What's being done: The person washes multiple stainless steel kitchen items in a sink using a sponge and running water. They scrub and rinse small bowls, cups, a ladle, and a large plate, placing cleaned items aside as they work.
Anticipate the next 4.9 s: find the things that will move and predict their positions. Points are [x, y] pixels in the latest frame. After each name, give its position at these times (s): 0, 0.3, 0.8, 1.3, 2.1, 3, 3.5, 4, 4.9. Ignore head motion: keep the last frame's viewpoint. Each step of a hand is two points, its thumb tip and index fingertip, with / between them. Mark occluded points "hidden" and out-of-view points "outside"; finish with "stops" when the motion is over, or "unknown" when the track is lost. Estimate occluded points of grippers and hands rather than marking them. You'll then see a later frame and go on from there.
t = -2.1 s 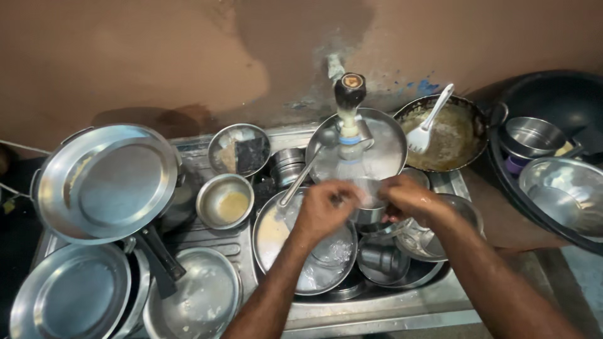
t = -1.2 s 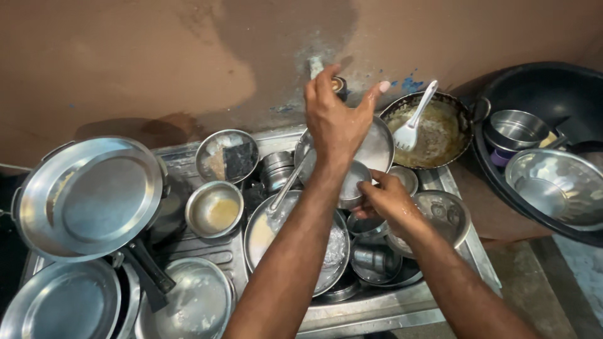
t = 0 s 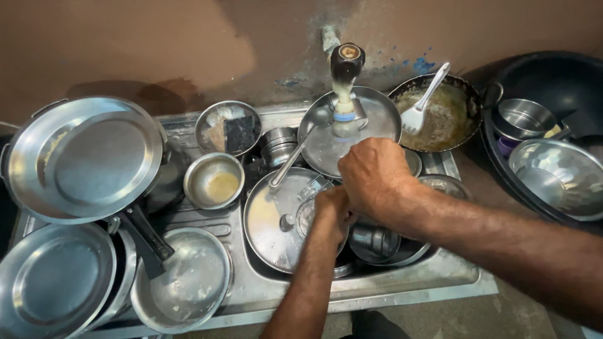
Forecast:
small steel bowl: [375, 182] [369, 189] [517, 175] [552, 193] [563, 185] stops
black tap knob: [348, 58] [348, 58] [348, 58] [348, 58] [348, 58] [348, 58] [348, 58] [348, 58] [371, 71]
large steel plate: [350, 130] [350, 130] [350, 130] [350, 130] [350, 130] [360, 185] [335, 228] [324, 226] [326, 228]
long steel ladle: [295, 154] [295, 154] [295, 154] [295, 154] [313, 155] [305, 223] [261, 273] [263, 253] [263, 253]
small steel cup with handle: [358, 114] [358, 114] [358, 114] [358, 114] [358, 114] [356, 164] [330, 201] [330, 195] [363, 163]
left hand: [352, 187]/[357, 190] [344, 185]/[354, 186] [489, 163]/[483, 153] [539, 180]/[542, 170] [321, 178]/[311, 172] [298, 176]/[288, 168] [303, 190]/[297, 183] [358, 201]/[305, 183] [389, 82]/[379, 40]
right hand: [365, 192]/[368, 183] [374, 173]/[380, 169] [551, 178]/[551, 172] [573, 198]/[579, 203] [400, 140]/[423, 123] [410, 179]/[413, 188] [385, 228]/[379, 221] [368, 234]/[377, 223] [348, 176]/[365, 150]

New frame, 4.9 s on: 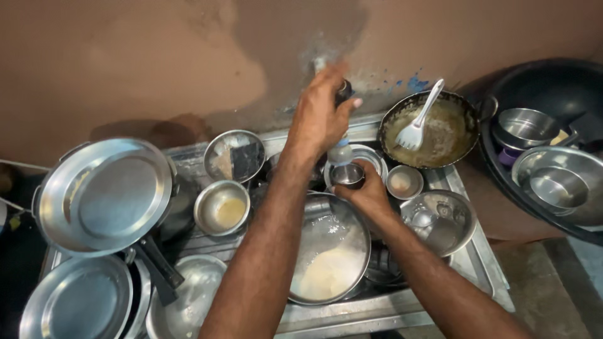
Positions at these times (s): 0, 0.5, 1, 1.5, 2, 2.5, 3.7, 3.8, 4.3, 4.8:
black tap knob: [341, 91] [338, 89] [338, 89] [348, 81] [330, 87] stops
small steel cup with handle: [348, 176] [342, 178] [342, 178] [345, 187] [313, 185] [283, 208] [265, 189] [274, 180] [312, 199] [308, 191]
dark scouring sponge: [245, 160] [245, 160] [245, 160] [245, 160] [245, 160] [245, 153] [321, 168] [337, 189] [316, 198] [311, 198]
left hand: [357, 101]/[344, 64] [319, 114]/[310, 103] [316, 119]/[308, 108] [370, 76]/[357, 67] [299, 180]/[305, 177] [276, 203]/[294, 201] [282, 176]/[268, 178] [294, 177]/[274, 172] [302, 179]/[312, 184] [290, 177]/[315, 168]
right hand: [334, 189]/[350, 163] [352, 163]/[334, 166] [336, 187]/[346, 160] [345, 180]/[350, 173] [325, 179]/[322, 173] [254, 156]/[249, 134] [327, 175]/[329, 164] [342, 197]/[340, 186] [331, 221]/[314, 202] [316, 201]/[309, 203]

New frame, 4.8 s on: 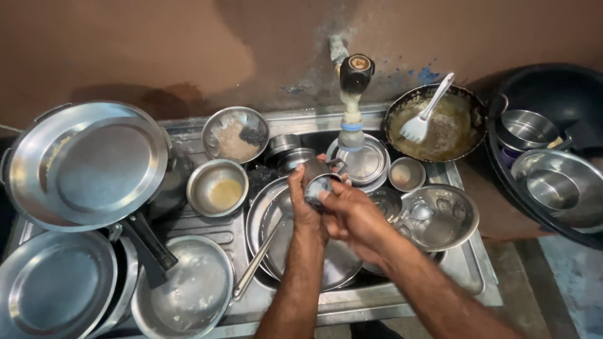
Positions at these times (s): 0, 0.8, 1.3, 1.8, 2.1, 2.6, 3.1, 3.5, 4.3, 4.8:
small steel cup with handle: [318, 183] [322, 178] [318, 182] [298, 187] [300, 194] [333, 190] [335, 199] [319, 196] [331, 191] [313, 204]
dark scouring sponge: [319, 191] [325, 190] [323, 187] [327, 175] [349, 187] [359, 179] [354, 169] [370, 176] [337, 180] [322, 205]
left hand: [297, 167]/[322, 159] [305, 165]/[327, 154] [322, 161]/[321, 160] [278, 171]/[293, 170] [270, 186]/[291, 184] [320, 190]/[313, 167] [335, 211]/[328, 208] [309, 197]/[312, 199] [324, 206]/[326, 192] [319, 205]/[320, 194]
right hand: [326, 194]/[319, 196] [330, 190]/[323, 188] [326, 196]/[318, 193] [355, 179]/[353, 181] [365, 191]/[357, 183] [349, 174]/[353, 169] [346, 171]/[350, 162] [362, 188]/[362, 164] [334, 204]/[324, 173] [319, 219]/[310, 188]

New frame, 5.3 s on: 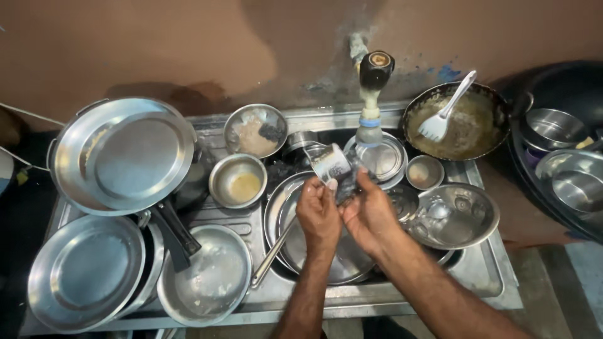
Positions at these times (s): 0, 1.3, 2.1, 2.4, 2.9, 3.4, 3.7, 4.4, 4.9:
small steel cup with handle: [331, 165] [328, 196] [337, 196] [338, 193] [322, 191] [325, 180] [326, 179] [334, 186] [332, 187]
dark scouring sponge: [351, 179] [338, 165] [363, 183] [369, 187] [362, 184] [360, 190] [351, 182] [355, 178] [349, 169]
left hand: [332, 186]/[331, 180] [307, 193]/[314, 184] [340, 188]/[334, 193] [344, 185]/[338, 183] [334, 175]/[327, 177] [339, 165]/[318, 165] [334, 166]/[322, 169] [342, 183]/[333, 184] [316, 181]/[329, 179]
right hand: [363, 171]/[343, 174] [336, 167]/[328, 156] [346, 188]/[351, 192] [355, 186]/[350, 186] [345, 194]/[342, 185] [367, 171]/[354, 174] [347, 197]/[355, 165] [352, 180]/[348, 165] [362, 153]/[343, 151]

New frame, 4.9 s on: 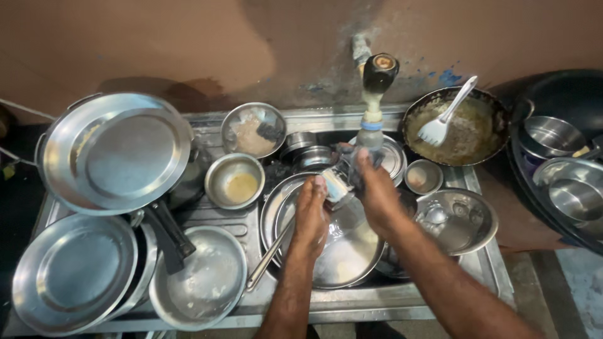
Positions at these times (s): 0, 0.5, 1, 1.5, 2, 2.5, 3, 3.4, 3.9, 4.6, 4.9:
black tap knob: [381, 72] [381, 72] [381, 72] [402, 68] [387, 73] stops
small steel cup with handle: [334, 186] [275, 204] [357, 202] [369, 177] [363, 173] [364, 180] [373, 172] [371, 169] [342, 168] [327, 184] [331, 185]
dark scouring sponge: [352, 168] [286, 140] [270, 133] stops
left hand: [318, 179]/[331, 178] [287, 215]/[259, 190] [354, 174]/[335, 136] [400, 85]/[395, 49] [341, 152]/[334, 136] [370, 178]/[355, 157] [371, 156]/[378, 160] [385, 187]/[372, 169] [346, 163]/[329, 153] [309, 163]/[332, 178] [317, 161]/[339, 172]
right hand: [366, 152]/[346, 150] [291, 143]/[291, 130] [362, 190]/[352, 191] [376, 174]/[370, 178] [374, 178]/[363, 178] [382, 159]/[370, 184] [396, 144]/[366, 161] [392, 156]/[372, 168] [380, 159]/[358, 161] [353, 180]/[347, 172] [356, 188]/[342, 164]

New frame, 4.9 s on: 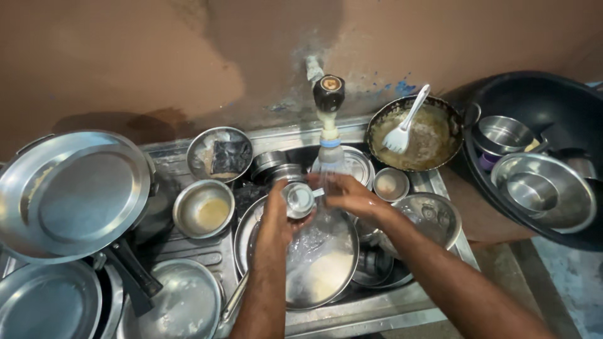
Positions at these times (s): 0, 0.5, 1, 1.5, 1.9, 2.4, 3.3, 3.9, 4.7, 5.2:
small steel cup with handle: [299, 200] [356, 189] [361, 198] [323, 188] [331, 185] [332, 182] [326, 185] [303, 201] [327, 198] [376, 202]
left hand: [283, 177]/[305, 186] [336, 176]/[335, 163] [344, 166]/[335, 157] [311, 169]/[325, 166] [332, 187]/[321, 161] [316, 163]/[336, 177] [314, 166]/[329, 188] [280, 181]/[305, 194] [302, 183]/[323, 203] [328, 158]/[343, 157]
right hand: [320, 202]/[305, 179] [375, 191]/[375, 198] [381, 197]/[377, 203] [339, 186]/[336, 196] [349, 172]/[343, 188] [353, 167]/[339, 175] [351, 177]/[341, 184] [340, 168]/[318, 177] [330, 200]/[329, 192] [387, 193]/[384, 192]

